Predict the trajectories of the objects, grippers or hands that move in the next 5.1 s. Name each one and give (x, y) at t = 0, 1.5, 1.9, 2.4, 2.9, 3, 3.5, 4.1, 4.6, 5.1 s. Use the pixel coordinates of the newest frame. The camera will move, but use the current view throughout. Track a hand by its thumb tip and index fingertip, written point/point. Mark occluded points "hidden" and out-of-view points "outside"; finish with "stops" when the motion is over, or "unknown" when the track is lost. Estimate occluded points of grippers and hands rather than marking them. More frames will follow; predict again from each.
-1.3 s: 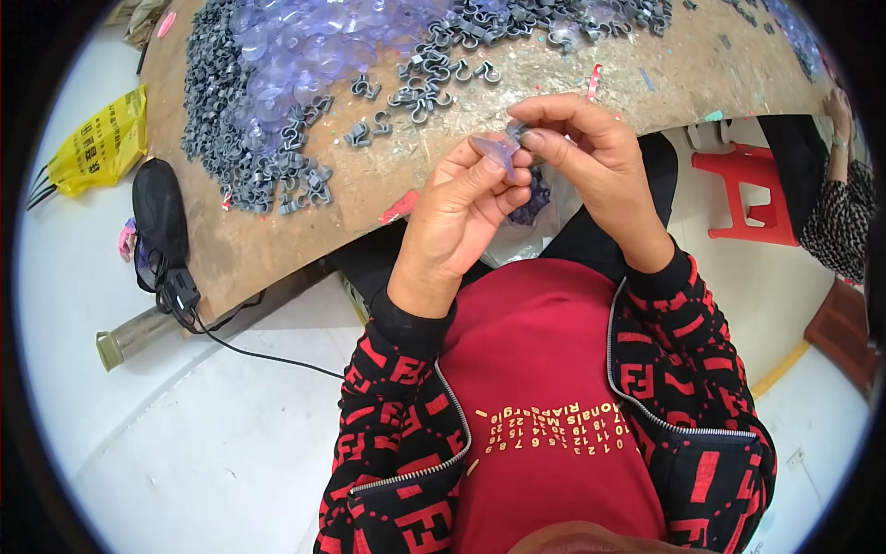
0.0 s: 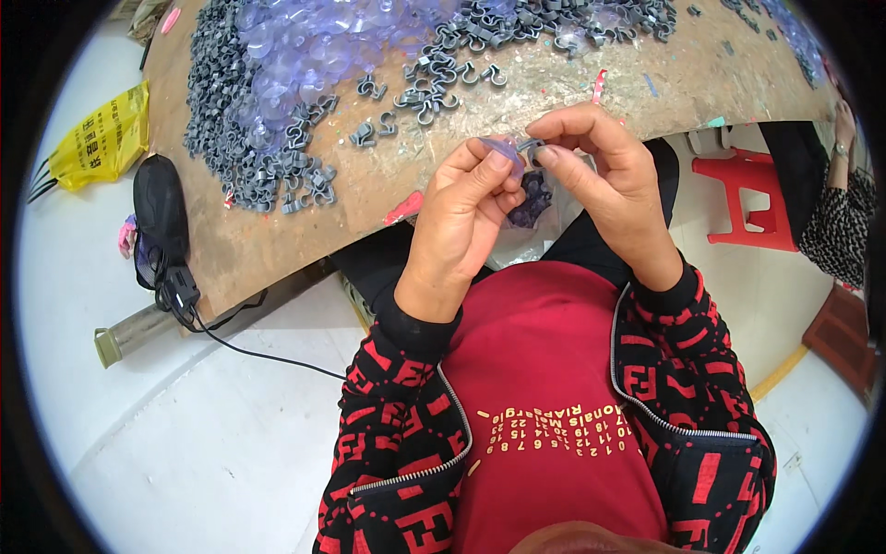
translucent purple suction cup: (504, 155) (492, 136) (519, 163) (497, 149) (496, 148) (499, 150) (501, 156) (487, 140) stops
grey plastic clip: (530, 145) (506, 133) (532, 165) (524, 149) (523, 152) (525, 149) (514, 153) (505, 139) stops
left hand: (495, 153)/(502, 146) (479, 146)/(486, 129) (485, 162)/(509, 145) (509, 162)/(491, 119) (509, 164)/(487, 136) (511, 166)/(491, 139) (499, 168)/(498, 144) (488, 147)/(490, 127) stops
right hand: (548, 156)/(536, 129) (520, 140)/(512, 124) (536, 146)/(527, 140) (537, 137)/(522, 130) (535, 168)/(531, 140) (537, 167)/(535, 142) (532, 168)/(527, 153) (528, 144)/(517, 127) (528, 148)/(512, 130) (532, 152)/(513, 134)

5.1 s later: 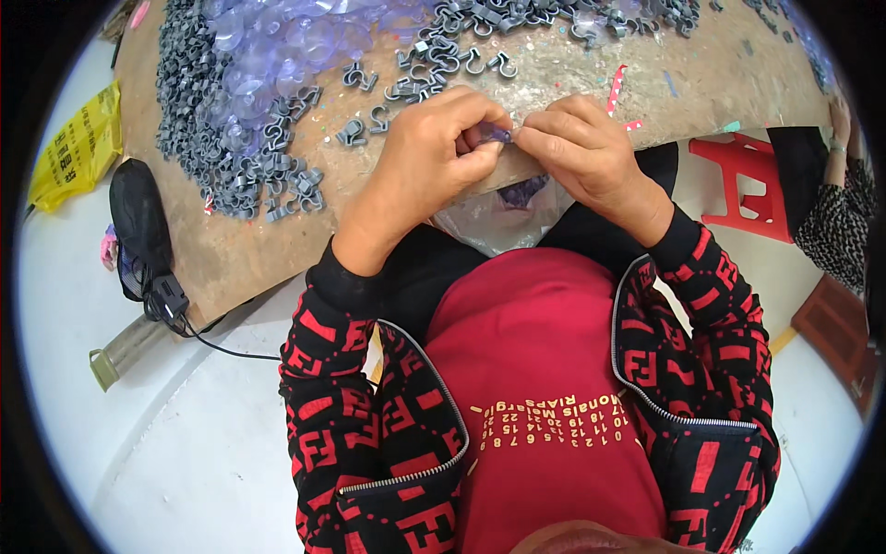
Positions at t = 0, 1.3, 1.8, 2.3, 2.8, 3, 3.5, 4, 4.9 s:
translucent purple suction cup: (491, 134) (523, 178) (518, 172) (528, 193) (538, 214) (528, 202) (502, 165) (476, 136) (484, 149)
grey plastic clip: (509, 136) (547, 179) (546, 175) (540, 172) (546, 173) (555, 169) (535, 178) (497, 143) (505, 153)
left hand: (491, 147)/(499, 125) (482, 153)/(518, 159) (474, 148)/(509, 165) (513, 191)/(507, 172) (511, 211)/(520, 206) (498, 199)/(494, 183) (497, 193)/(485, 175) (467, 151)/(467, 139) (480, 164)/(476, 156)
right hand: (540, 149)/(521, 133) (561, 161)/(537, 140) (555, 146)/(527, 139) (559, 177)/(540, 136) (563, 198)/(544, 145) (563, 194)/(555, 150) (547, 191)/(545, 154) (506, 125)/(481, 101) (503, 141)/(504, 135)

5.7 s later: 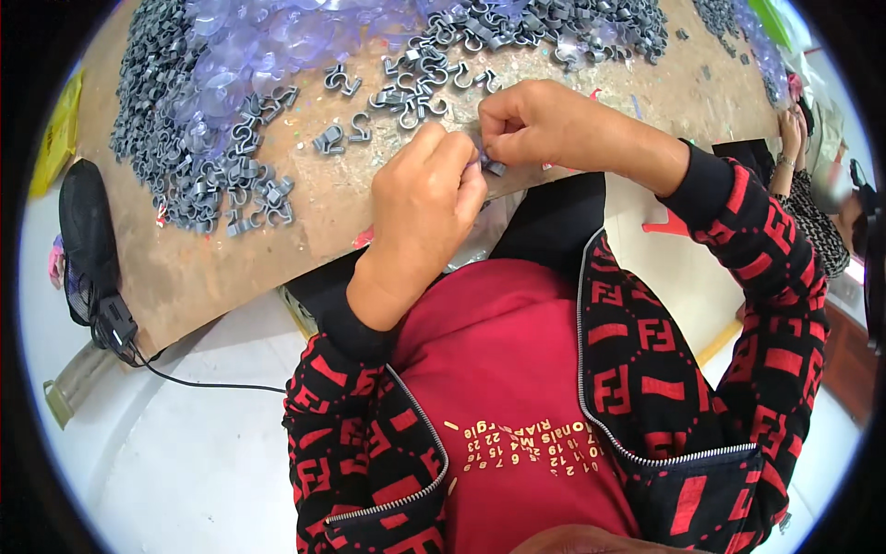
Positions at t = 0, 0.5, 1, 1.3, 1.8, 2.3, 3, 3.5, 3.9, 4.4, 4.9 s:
translucent purple suction cup: (473, 152) (490, 212) hidden hidden hidden hidden hidden hidden hidden hidden hidden
grey plastic clip: (493, 163) (508, 219) hidden hidden hidden hidden hidden hidden hidden hidden hidden
translucent purple suction cup: hidden hidden hidden hidden (587, 46) (470, 181) (464, 174) (481, 168) (480, 179) (476, 174) (479, 181)
grey plastic clip: hidden hidden hidden hidden hidden hidden (568, 51) (501, 151) (529, 144) (519, 190) (516, 187)
left hand: (472, 167)/(465, 165) (486, 227)/(480, 215) (438, 218)/(447, 195) (270, 173)/(263, 148) (407, 176)/(413, 147) (481, 186)/(478, 152) (458, 175)/(464, 145) (472, 176)/(483, 153) (468, 186)/(475, 162) (463, 181)/(469, 152) (470, 190)/(473, 154)
right hand: (500, 152)/(504, 152) (545, 102)/(535, 99) (569, 63)/(567, 43) (562, 54)/(571, 29) (585, 56)/(582, 43) (562, 122)/(550, 111) (561, 66)/(560, 52) (534, 159)/(519, 135) (540, 163)/(518, 132) (535, 191)/(520, 166) (528, 192)/(518, 173)

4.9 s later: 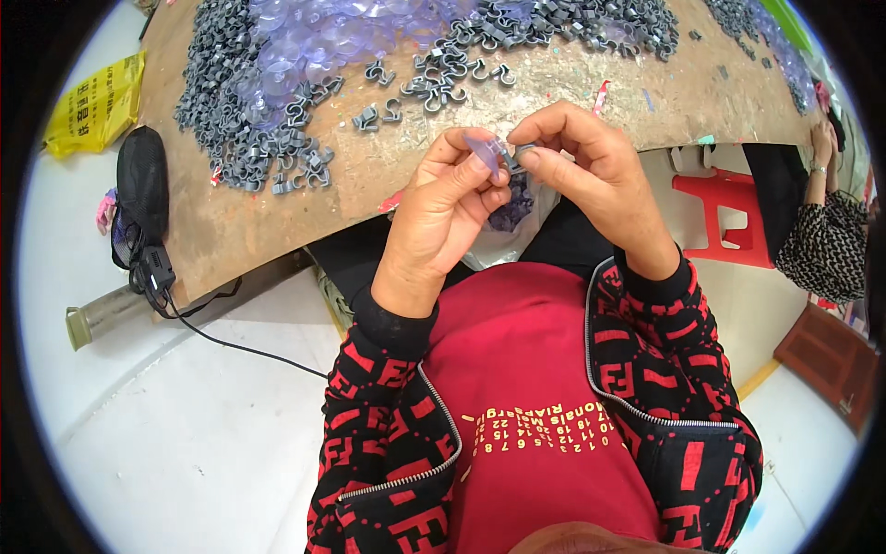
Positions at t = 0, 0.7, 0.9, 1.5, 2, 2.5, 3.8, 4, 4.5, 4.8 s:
grey plastic clip: (516, 157) (485, 137) (493, 140) (498, 142) (498, 137) (499, 143) (498, 138) (497, 138) (503, 142) (508, 140)
left hand: (476, 158)/(481, 130) (467, 142)/(467, 129) (471, 145)/(472, 134) (479, 140)/(486, 127) (485, 152)/(489, 124) (484, 151)/(489, 134) (483, 145)/(486, 131) stops
right hand: (527, 160)/(519, 144) (495, 137)/(492, 123) (505, 140)/(498, 125) (511, 151)/(504, 135) (512, 145)/(506, 130) (513, 142)/(508, 129) (510, 131)/(515, 132) (508, 135)/(512, 135) (516, 139)/(515, 136) (521, 153)/(512, 127)

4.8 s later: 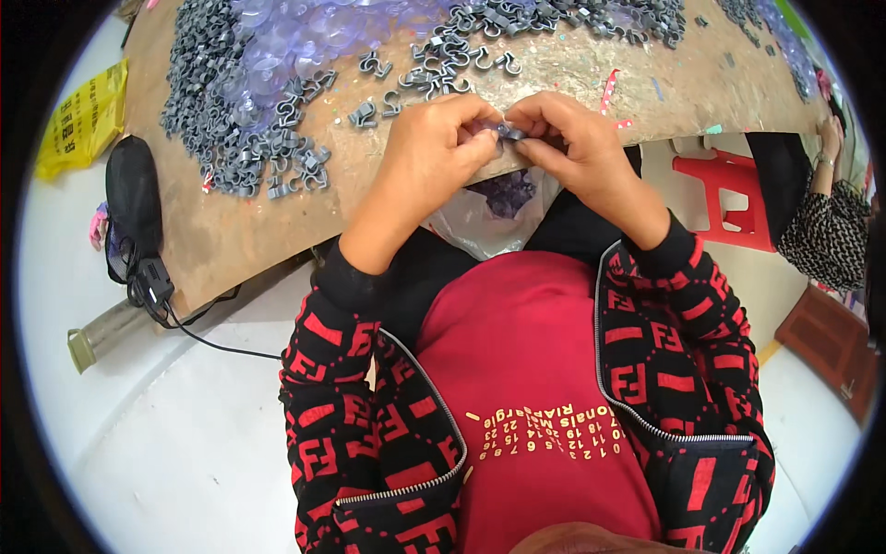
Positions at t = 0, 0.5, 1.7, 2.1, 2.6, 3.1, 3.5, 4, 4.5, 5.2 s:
translucent purple suction cup: (491, 132) (490, 133) (487, 127) (496, 136) (500, 144) (498, 141) (503, 142) (504, 141) (513, 137) (524, 187)
grey plastic clip: (511, 133) (508, 132) (508, 131) (515, 134) (517, 142) (510, 140) (511, 141) (513, 140) (526, 153) (548, 177)
left hand: (489, 137)/(489, 123) (493, 148)/(484, 126) (486, 141)/(491, 122) (496, 149)/(490, 119) (497, 156)/(504, 134) (501, 151)/(503, 129) (500, 153)/(503, 132) (501, 151)/(505, 132) (502, 142)/(511, 129) (540, 210)/(531, 168)
right hand: (525, 146)/(515, 119) (525, 139)/(514, 121) (528, 138)/(538, 137) (531, 143)/(541, 141) (532, 152)/(542, 149) (523, 132)/(528, 130) (522, 133)/(532, 133) (526, 135)/(535, 130) (527, 129)/(535, 120) (563, 181)/(548, 154)

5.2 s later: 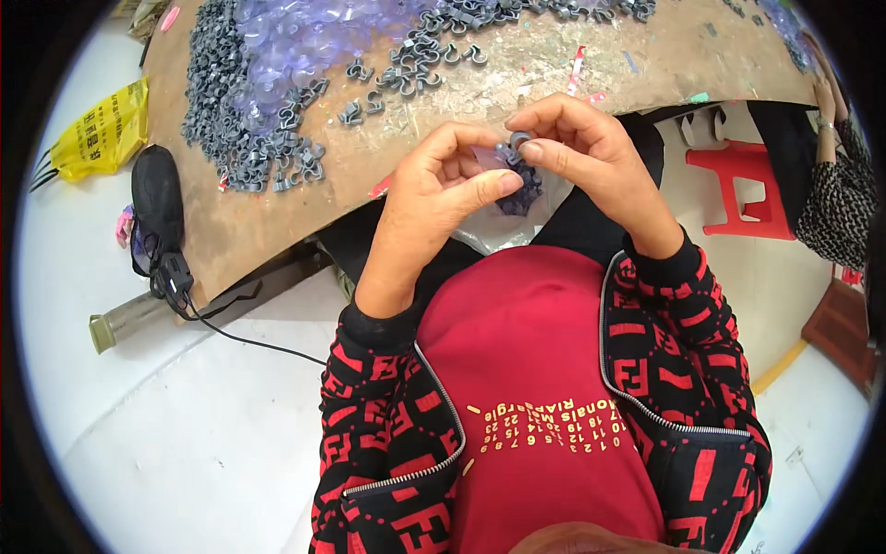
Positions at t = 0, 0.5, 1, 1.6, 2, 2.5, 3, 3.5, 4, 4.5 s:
translucent purple suction cup: (493, 159) (518, 190) hidden hidden hidden hidden hidden hidden hidden hidden
grey plastic clip: (516, 148) (526, 185) hidden hidden hidden hidden hidden hidden hidden hidden
translucent purple suction cup: hidden hidden hidden hidden (331, 71) (365, 67) (454, 110) (458, 117) (460, 121) (466, 118)
grey plastic clip: hidden hidden (482, 54) (513, 64) (511, 61) (501, 71) (482, 106) (480, 117) stops
left hand: (509, 179)/(500, 142) (504, 192)/(512, 174) (483, 183)/(489, 158) (338, 61)/(332, 48) (344, 62)/(337, 59) (372, 80)/(362, 83) (457, 125)/(445, 89) (465, 128)/(456, 101) (458, 129)/(452, 106) (468, 130)/(461, 114)
right hand: (530, 150)/(516, 128) (535, 144)/(531, 133) (483, 63)/(478, 42) (520, 71)/(504, 60) (517, 66)/(503, 53) (511, 77)/(496, 62) (496, 110)/(484, 92) (497, 121)/(490, 107) (498, 125)/(495, 114) (499, 125)/(501, 116)

